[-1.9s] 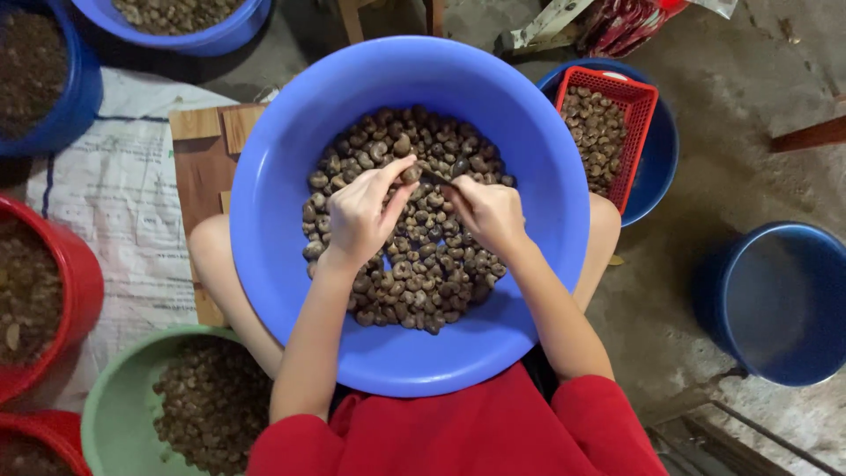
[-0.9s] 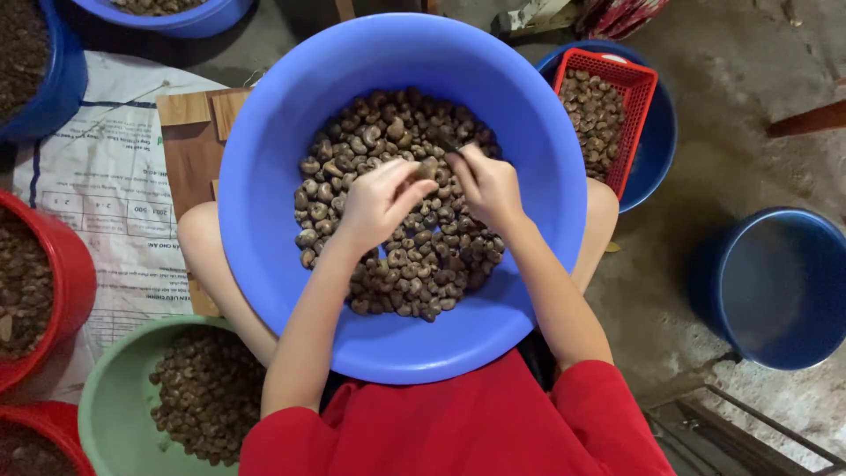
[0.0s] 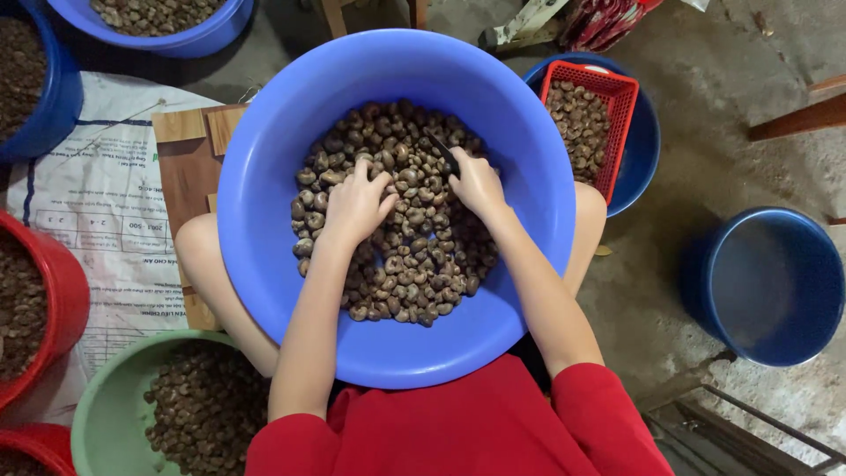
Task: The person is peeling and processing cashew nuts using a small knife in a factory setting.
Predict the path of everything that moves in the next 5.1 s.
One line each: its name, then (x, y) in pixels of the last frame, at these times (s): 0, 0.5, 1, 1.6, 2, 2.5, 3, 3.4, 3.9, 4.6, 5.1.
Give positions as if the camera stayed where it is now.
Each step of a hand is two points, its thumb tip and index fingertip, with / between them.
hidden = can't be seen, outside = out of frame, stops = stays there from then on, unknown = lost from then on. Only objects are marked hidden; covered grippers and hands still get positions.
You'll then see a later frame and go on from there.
small dark knife: (447, 155) (438, 148) (431, 174) (436, 162) (454, 167) (446, 169) (436, 180) (453, 174) (438, 170) (634, 134) (475, 149)
cashew nut: hidden (424, 165) (406, 161) (400, 165) (424, 190) (408, 173) (397, 179) (429, 208) (400, 179) hidden hidden
left hand: (393, 199)/(384, 187) (421, 177)/(423, 159) (398, 170)/(409, 165) (398, 178)/(404, 172) (427, 200)/(417, 181) (413, 187)/(404, 162) (402, 186)/(399, 167) (429, 213)/(430, 195) (408, 189)/(408, 182) (424, 200)/(423, 175) (433, 180)/(423, 163)
right hand: (453, 179)/(450, 158) (430, 169)/(427, 171) (432, 179)/(437, 180) (449, 173)/(452, 174) (437, 187)/(443, 179) (449, 183)/(447, 174) (448, 191)/(446, 188) (441, 202)/(443, 188) (445, 186)/(442, 180) (579, 125)/(648, 129) (454, 165)/(465, 148)

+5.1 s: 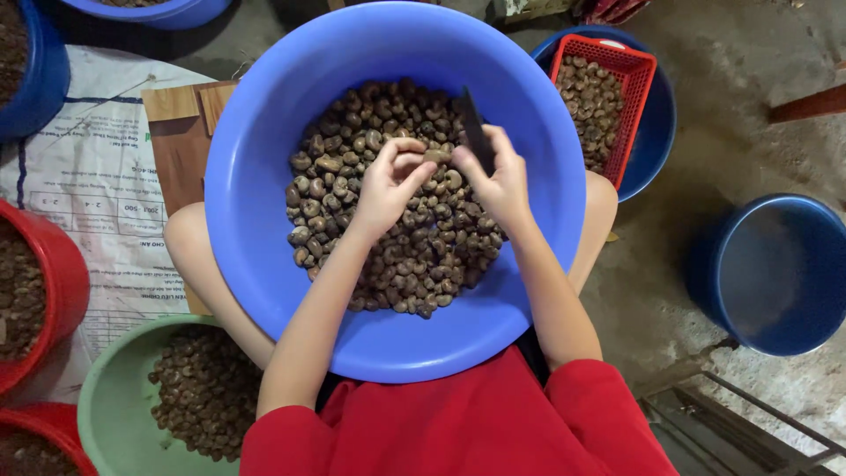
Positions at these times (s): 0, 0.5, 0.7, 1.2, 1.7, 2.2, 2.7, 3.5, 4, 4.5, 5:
small dark knife: (477, 135) (442, 171) (439, 154) (463, 168) (435, 178) (436, 176) (454, 164) (444, 167) (429, 182) (458, 147) (654, 120)
cashew nut: (438, 156) (421, 163) (406, 164) (427, 186) (411, 175) (398, 171) (424, 186) (420, 191) (408, 177) (426, 187) hidden
left hand: (433, 167)/(423, 149) (414, 173)/(426, 162) (408, 174)/(417, 161) (424, 198)/(424, 178) (407, 189)/(418, 182) (398, 183)/(408, 171) (436, 210)/(431, 180) (423, 203)/(421, 182) (409, 188)/(417, 180) (420, 199)/(426, 186) (428, 196)/(428, 178)
right hand: (455, 151)/(467, 134) (443, 178)/(441, 168) (451, 167)/(446, 158) (451, 181)/(449, 174) (438, 182)/(439, 176) (440, 177)/(441, 177) (429, 187)/(438, 173) (444, 174)/(441, 181) (430, 185)/(430, 187) (458, 163)/(454, 165) (614, 111)/(643, 104)

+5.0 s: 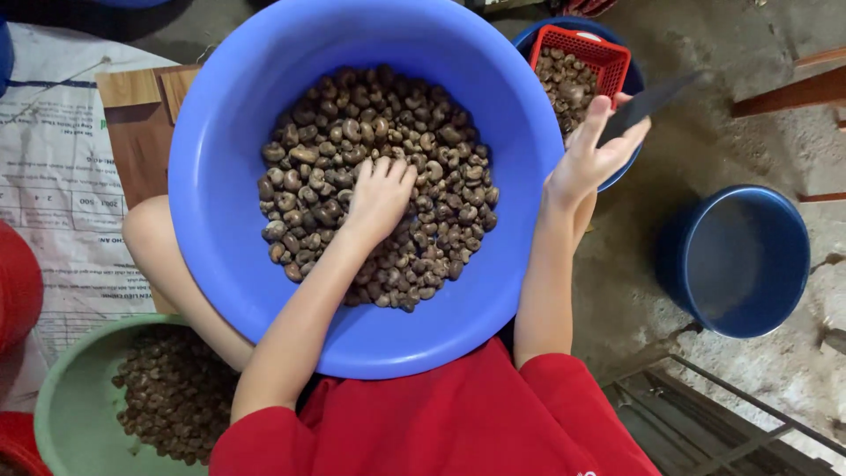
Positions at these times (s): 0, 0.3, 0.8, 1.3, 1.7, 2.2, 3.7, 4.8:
small dark knife: (637, 110) (566, 99) (509, 104) (428, 145) (422, 150) (420, 152) (442, 136) (502, 128)
cashew nut: hidden hidden hidden (388, 138) (392, 139) (391, 146) (414, 179) hidden
left hand: (410, 186)/(410, 168) (424, 195)/(428, 164) (427, 216)/(430, 209) (381, 149)/(384, 129) (388, 150)/(381, 136) (390, 156)/(385, 140) (420, 189)/(421, 168) (393, 175)/(390, 161)
right hand: (599, 99)/(626, 93) (528, 98)/(542, 100) (492, 110)/(496, 113) (430, 157)/(430, 150) (430, 156)/(433, 160) (430, 161)/(434, 167) (426, 168)/(431, 159) (470, 134)/(475, 132)

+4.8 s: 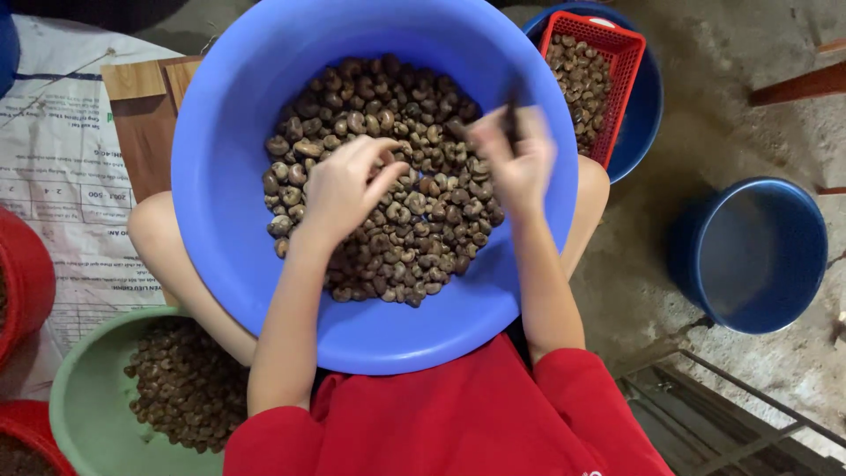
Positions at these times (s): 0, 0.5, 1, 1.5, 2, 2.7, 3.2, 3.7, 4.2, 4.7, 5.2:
small dark knife: (512, 116) (584, 101) (520, 104) (421, 145) (435, 144) (450, 134) (426, 140) (439, 138) (425, 141) (637, 92) (609, 83)
cashew nut: hidden hidden hidden (391, 143) (392, 139) (404, 153) (388, 144) (412, 166) (412, 164) (571, 77) hidden
left hand: (398, 164)/(395, 149) (374, 190)/(370, 179) (376, 160)/(372, 155) (384, 145)/(397, 146) (380, 150)/(399, 142) (407, 167)/(398, 144) (392, 156)/(387, 135) (418, 175)/(416, 157) (415, 179)/(413, 164) (386, 171)/(341, 147) (464, 237)/(461, 221)
right hand: (479, 122)/(483, 120) (542, 100)/(549, 98) (495, 109)/(502, 115) (429, 157)/(431, 153) (439, 152)/(441, 154) (443, 150)/(443, 147) (435, 153)/(440, 160) (428, 165)/(428, 159) (429, 154)/(434, 154) (594, 93)/(652, 78) (577, 88)/(580, 89)

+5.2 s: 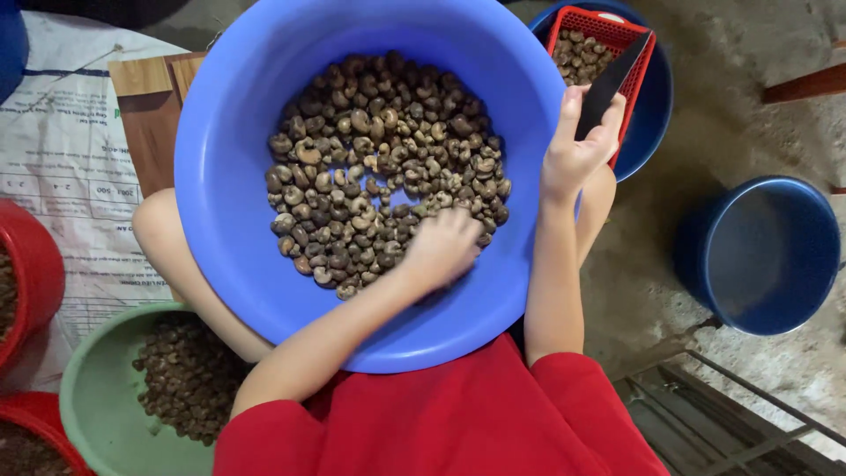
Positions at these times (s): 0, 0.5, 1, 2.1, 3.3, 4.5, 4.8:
small dark knife: (608, 87) (580, 86) (576, 80) (464, 119) (441, 142) (491, 113) (486, 110)
cashew nut: hidden hidden hidden (442, 158) (390, 145) (457, 164) (451, 155)
left hand: (468, 241)/(464, 225) (483, 188)/(505, 173) (377, 202)/(369, 171) (437, 169)/(437, 147) (384, 157)/(403, 145) (136, 243)/(154, 233) (347, 202)/(345, 170)
right hand: (575, 92)/(579, 94) (565, 94)/(566, 98) (570, 86)/(561, 92) (453, 145)/(456, 138) (447, 154)/(447, 153) (466, 148)/(465, 145) (469, 146)/(461, 140)

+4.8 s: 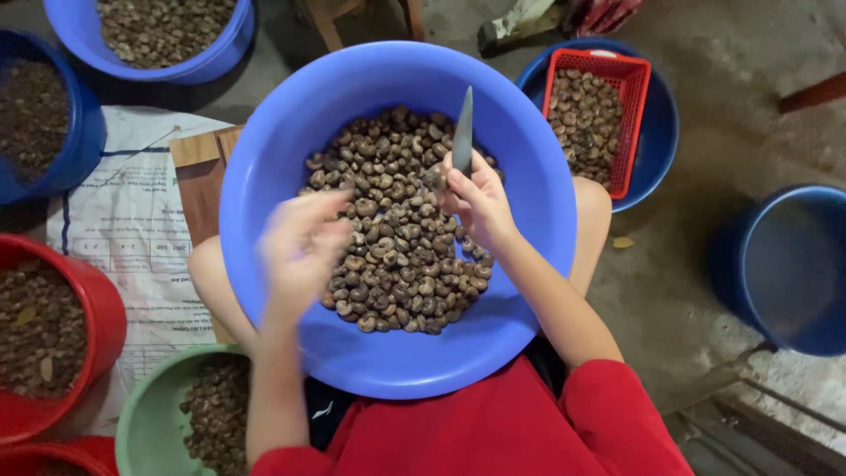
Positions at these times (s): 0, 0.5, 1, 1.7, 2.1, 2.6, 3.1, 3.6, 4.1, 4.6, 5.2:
small dark knife: (463, 136) (456, 145) (432, 174) (435, 170) (455, 134) (457, 157) (434, 169) (450, 155) (451, 157) (436, 182) (436, 154)
cashew nut: (436, 177) (405, 171) (398, 173) (406, 174) (416, 188) (438, 193) (401, 175) (429, 199) (430, 179) (409, 178) (402, 181)
left hand: (343, 222)/(340, 195) (412, 173)/(421, 158) (398, 181)/(398, 177) (400, 179)/(413, 198) (411, 192)/(424, 208) (434, 201)/(447, 214) (405, 181)/(406, 206) (431, 207)/(423, 199) (430, 192)/(432, 172) (400, 186)/(419, 197) (397, 187)/(410, 200)
right hand: (451, 168)/(445, 164) (449, 171)/(441, 168) (440, 181)/(439, 177) (446, 183)/(447, 181) (462, 150)/(465, 163) (452, 180)/(444, 179) (446, 179)/(447, 174) (439, 193)/(443, 171) (445, 181)/(443, 170) (439, 192)/(438, 181) (450, 169)/(450, 160)

